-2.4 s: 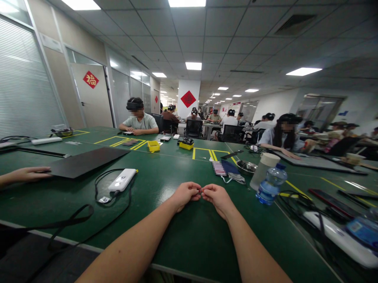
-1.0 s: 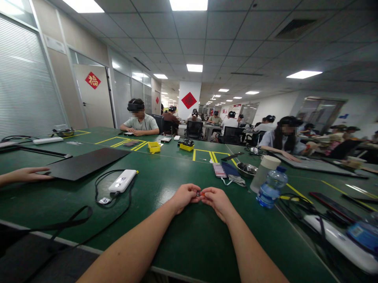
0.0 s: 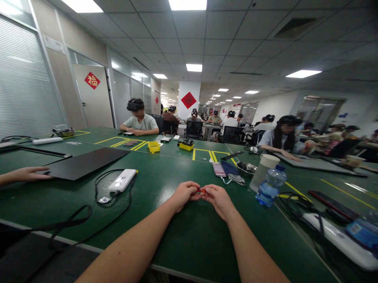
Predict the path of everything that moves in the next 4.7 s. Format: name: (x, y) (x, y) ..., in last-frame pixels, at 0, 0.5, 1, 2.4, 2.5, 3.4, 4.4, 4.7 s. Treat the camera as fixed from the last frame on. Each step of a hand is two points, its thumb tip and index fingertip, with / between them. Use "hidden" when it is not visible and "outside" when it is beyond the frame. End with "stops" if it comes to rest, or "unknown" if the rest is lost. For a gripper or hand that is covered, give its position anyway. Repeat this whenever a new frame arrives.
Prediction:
right hand: (205, 189)/(204, 189) (201, 196)/(202, 193) (207, 187)/(204, 189) (201, 196)/(202, 193) (202, 196)/(203, 193) (202, 195)/(203, 192) (203, 193)/(203, 191) (203, 192)/(204, 191)

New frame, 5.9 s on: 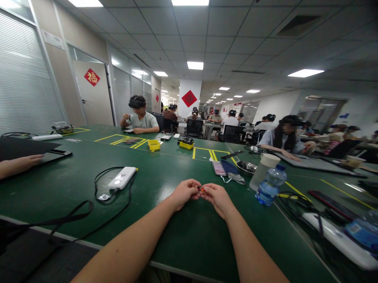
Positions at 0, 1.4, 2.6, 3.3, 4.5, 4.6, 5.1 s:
right hand: (204, 188)/(203, 188) (204, 190)/(203, 189) (203, 192)/(203, 190) (204, 188)/(202, 188) (203, 190)/(203, 189) (202, 192)/(202, 189) (199, 195)/(199, 191)

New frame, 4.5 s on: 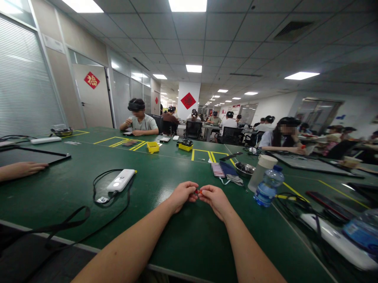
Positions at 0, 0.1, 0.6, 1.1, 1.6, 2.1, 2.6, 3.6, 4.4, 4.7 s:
left hand: (197, 190)/(199, 187) (198, 192)/(199, 188) (195, 198)/(197, 192) (195, 193)/(200, 189) (197, 192)/(199, 189) (195, 191)/(196, 186) (198, 193)/(198, 189) (199, 194)/(198, 190) (199, 191)/(200, 190) (197, 195)/(199, 194)

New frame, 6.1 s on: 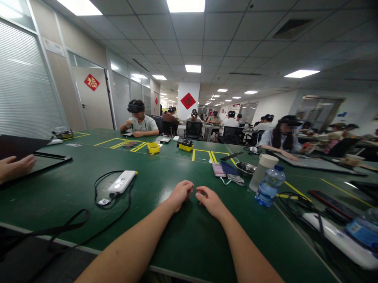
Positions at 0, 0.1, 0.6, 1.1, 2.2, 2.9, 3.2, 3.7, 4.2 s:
left hand: (193, 186)/(194, 187) (195, 192)/(196, 192) (192, 192)/(189, 190) (156, 180)/(155, 181) (201, 197)/(199, 199) (200, 201)/(201, 202) (199, 200)/(199, 202) (200, 194)/(201, 198) (198, 197)/(201, 194)
right hand: (198, 195)/(196, 190) (197, 195)/(196, 191) (198, 195)/(196, 192) (197, 198)/(196, 197) (203, 197)/(200, 197) (203, 209)/(204, 203) (203, 210)/(203, 206) (204, 200)/(201, 200) (205, 200)/(204, 200)

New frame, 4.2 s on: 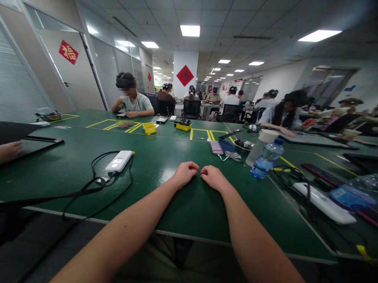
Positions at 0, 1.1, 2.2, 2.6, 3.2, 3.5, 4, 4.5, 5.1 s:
right hand: (202, 175)/(201, 175) (201, 169)/(202, 166) (202, 170)/(200, 166) (201, 170)/(200, 166) (201, 170)/(200, 166) (203, 169)/(201, 166) (202, 171)/(201, 166) (203, 167)/(201, 164) (200, 170)/(201, 167)

